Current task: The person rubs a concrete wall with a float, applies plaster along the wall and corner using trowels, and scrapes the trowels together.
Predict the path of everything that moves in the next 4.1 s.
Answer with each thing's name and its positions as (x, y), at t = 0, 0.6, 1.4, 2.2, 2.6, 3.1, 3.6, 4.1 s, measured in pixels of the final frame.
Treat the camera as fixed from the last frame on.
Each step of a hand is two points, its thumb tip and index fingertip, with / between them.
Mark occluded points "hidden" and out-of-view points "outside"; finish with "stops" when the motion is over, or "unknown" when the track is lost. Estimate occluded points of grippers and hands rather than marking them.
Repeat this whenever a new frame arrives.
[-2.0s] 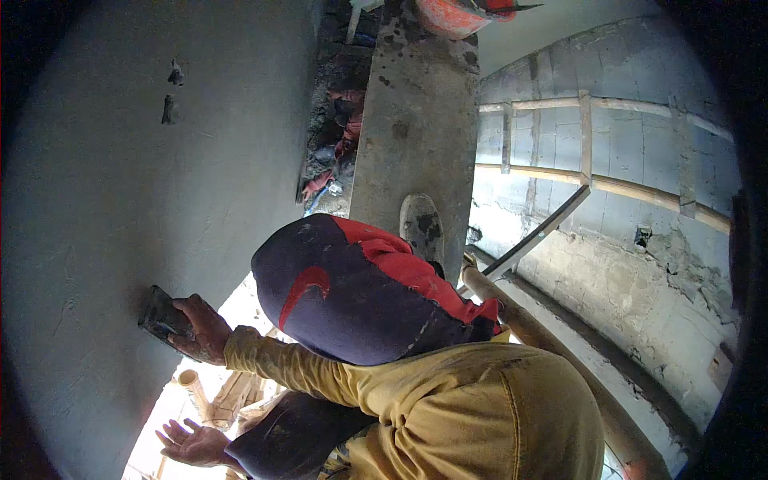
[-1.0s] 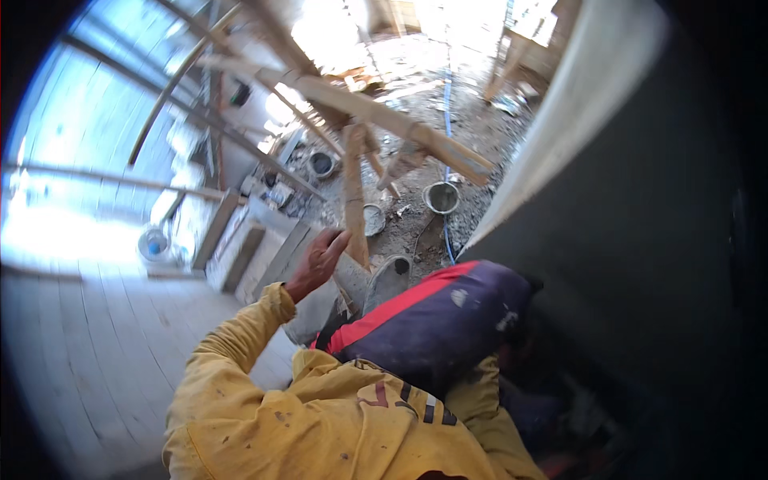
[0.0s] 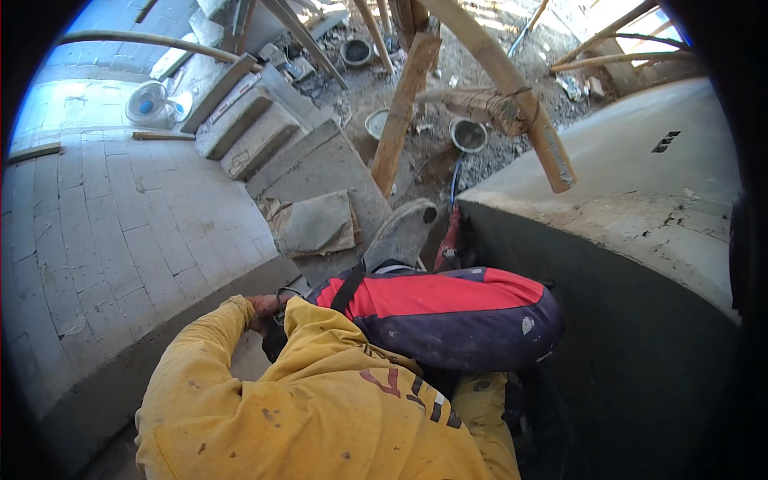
dark rectangular plastering float: hidden (524, 290) (509, 295) (479, 313) (475, 312) (486, 300) (525, 250) (568, 268)
left hand: (298, 307)/(306, 314) (293, 309)/(297, 319) (290, 310)/(297, 318) (267, 318)/(282, 314) (263, 313)/(280, 308) (259, 307)/(278, 302) (239, 288)/(261, 286) (241, 280)/(267, 274)
right hand: (518, 351)/(509, 351) (520, 335)/(511, 337) (518, 306)/(512, 311) (488, 310)/(492, 321) (484, 310)/(486, 320) (501, 303)/(492, 299) (535, 264)/(528, 252) (577, 290)/(574, 280)

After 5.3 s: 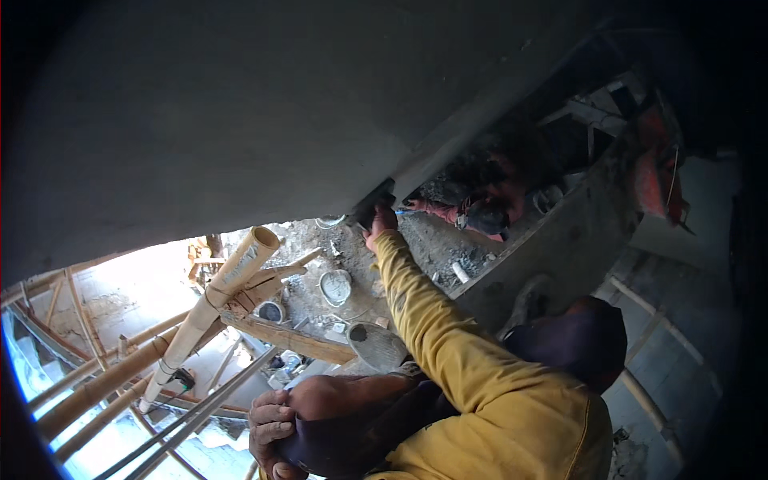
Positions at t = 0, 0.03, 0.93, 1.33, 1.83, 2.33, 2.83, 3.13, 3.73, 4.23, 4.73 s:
dark rectangular plastering float: (371, 203) (377, 202) (390, 190) (396, 171) (321, 187) (387, 165) (400, 178) (425, 151) (348, 190) (353, 185) (402, 141)
left hand: (287, 472)/(291, 426) (288, 472)/(291, 426) (270, 450)/(285, 407) (270, 456)/(288, 417) (273, 432)/(288, 397) (269, 436)/(286, 402) (261, 447)/(280, 408) (264, 453)/(283, 412) (269, 441)/(291, 409) (274, 444)/(299, 401) (265, 446)/(286, 415)
right hand: (383, 194)/(387, 195) (385, 195)/(383, 202) (394, 187)/(403, 187) (407, 168)/(402, 166) (323, 232)/(352, 183) (383, 178)/(395, 166) (413, 176)/(407, 177) (437, 154)/(434, 146) (343, 225)/(368, 193) (338, 215)/(373, 186) (387, 155)/(415, 149)

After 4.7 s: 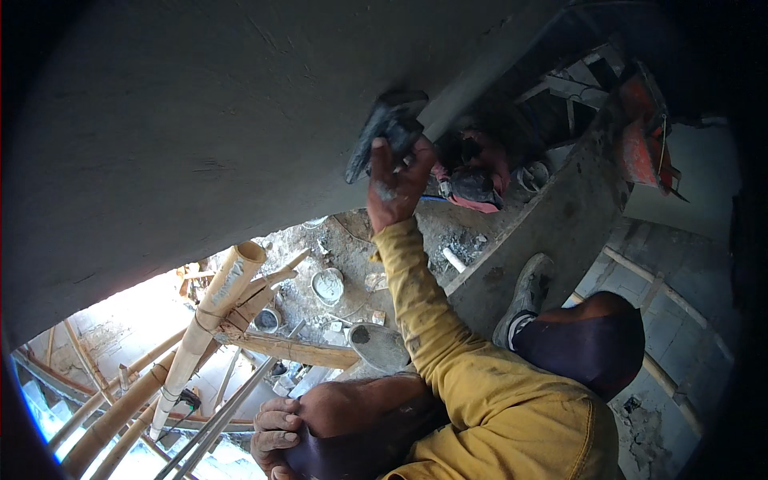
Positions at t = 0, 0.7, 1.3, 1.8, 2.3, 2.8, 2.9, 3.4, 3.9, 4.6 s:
dark rectangular plastering float: (386, 130) (384, 175) (353, 153) (352, 117) (341, 169) (43, 387) (63, 333) (248, 173) hidden (284, 145)
left hand: (284, 477)/(300, 441) (283, 471)/(300, 436) outside/(309, 435) (289, 476)/(305, 435) (288, 465)/(302, 422) (305, 447)/(317, 393) (305, 445)/(321, 392) (315, 436)/(328, 389) (317, 423)/(334, 381) (329, 436)/(335, 389)
right hand: (372, 146)/(401, 138) (395, 174)/(391, 181) (375, 145)/(375, 135) (333, 159)/(380, 114) (355, 161)/(364, 153) (118, 398)/(43, 364) (141, 365)/(61, 336) (244, 237)/(287, 164) unknown

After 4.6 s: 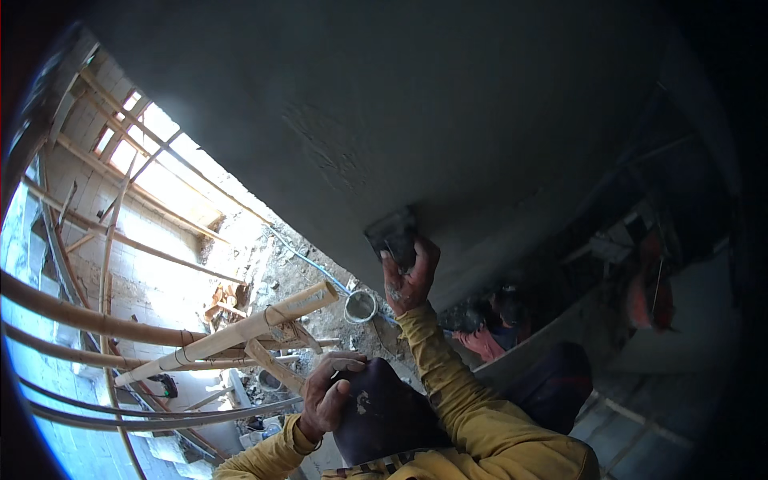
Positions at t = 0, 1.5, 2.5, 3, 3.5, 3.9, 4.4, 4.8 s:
dark rectangular plastering float: (394, 235) outside hidden (205, 16) (366, 114) outside (334, 17) hidden
left hand: (346, 383)/(359, 367) (400, 350)/(401, 336) (417, 336)/(417, 324) (417, 331)/(415, 322) (409, 331)/(406, 322) (413, 330)/(409, 323) (416, 320)/(414, 313) (405, 320)/(404, 311)
right hand: (380, 252)/(410, 233) (236, 25)/outside unknown

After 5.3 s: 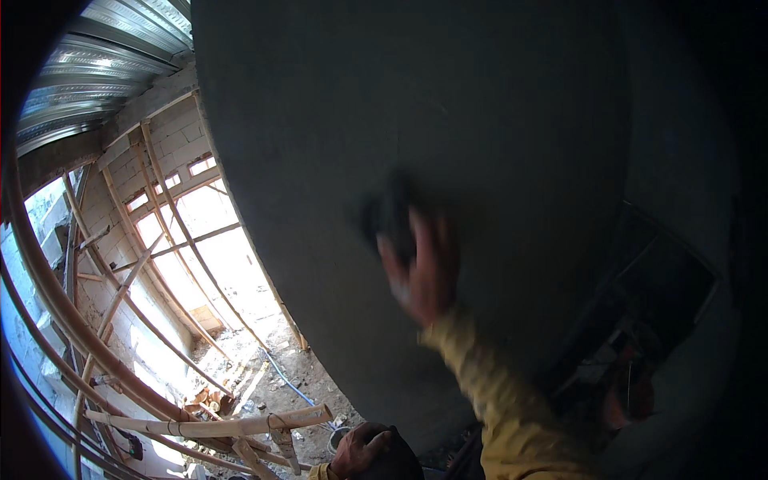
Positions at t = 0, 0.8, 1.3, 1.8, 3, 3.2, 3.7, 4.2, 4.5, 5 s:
dark rectangular plastering float: (392, 216) outside (330, 251) (299, 211) (233, 119) (238, 73) (440, 385) (522, 365) (545, 383) (540, 403)
left hand: (391, 435)/(390, 432) (383, 437)/(385, 436) (388, 441)/(392, 439) (398, 442)/(397, 436) (406, 443)/(400, 436) (404, 441)/(399, 434) (410, 442)/(405, 435) (429, 428)/(424, 430) (432, 429)/(425, 430) (461, 419)/(459, 405)
right hand: (386, 246)/(411, 212) outside (345, 278)/(349, 240) (304, 242)/(316, 200) (251, 142)/(254, 94) (250, 117)/(265, 73) (452, 404)/(449, 382) (527, 361)/(530, 352) (556, 379)/(550, 376) (552, 416)/(543, 404)

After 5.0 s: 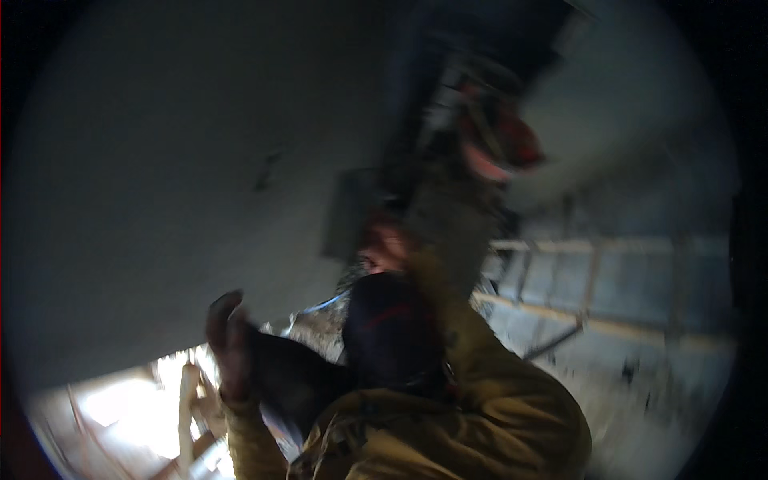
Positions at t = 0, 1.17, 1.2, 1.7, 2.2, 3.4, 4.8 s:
dark rectangular plastering float: (352, 216) (232, 252) (229, 259) (212, 300) (236, 198) (310, 36) (374, 140)
steel trowel with wooden handle: (526, 154) (526, 154) (526, 154) (531, 152) (562, 157) (561, 301) (534, 121)
left hand: (246, 317)/(236, 299) (221, 280)/(242, 265) (215, 287)/(237, 273) (199, 322)/(218, 311) (222, 225)/(244, 213) (273, 43)/(303, 47) (355, 135)/(368, 137)
right hand: (381, 224)/(358, 213) (502, 133)/(510, 131) (507, 134)/(519, 132) (538, 136)/(547, 136) (587, 173)/(597, 166) (586, 298)/(582, 293) (543, 90)/(548, 98)

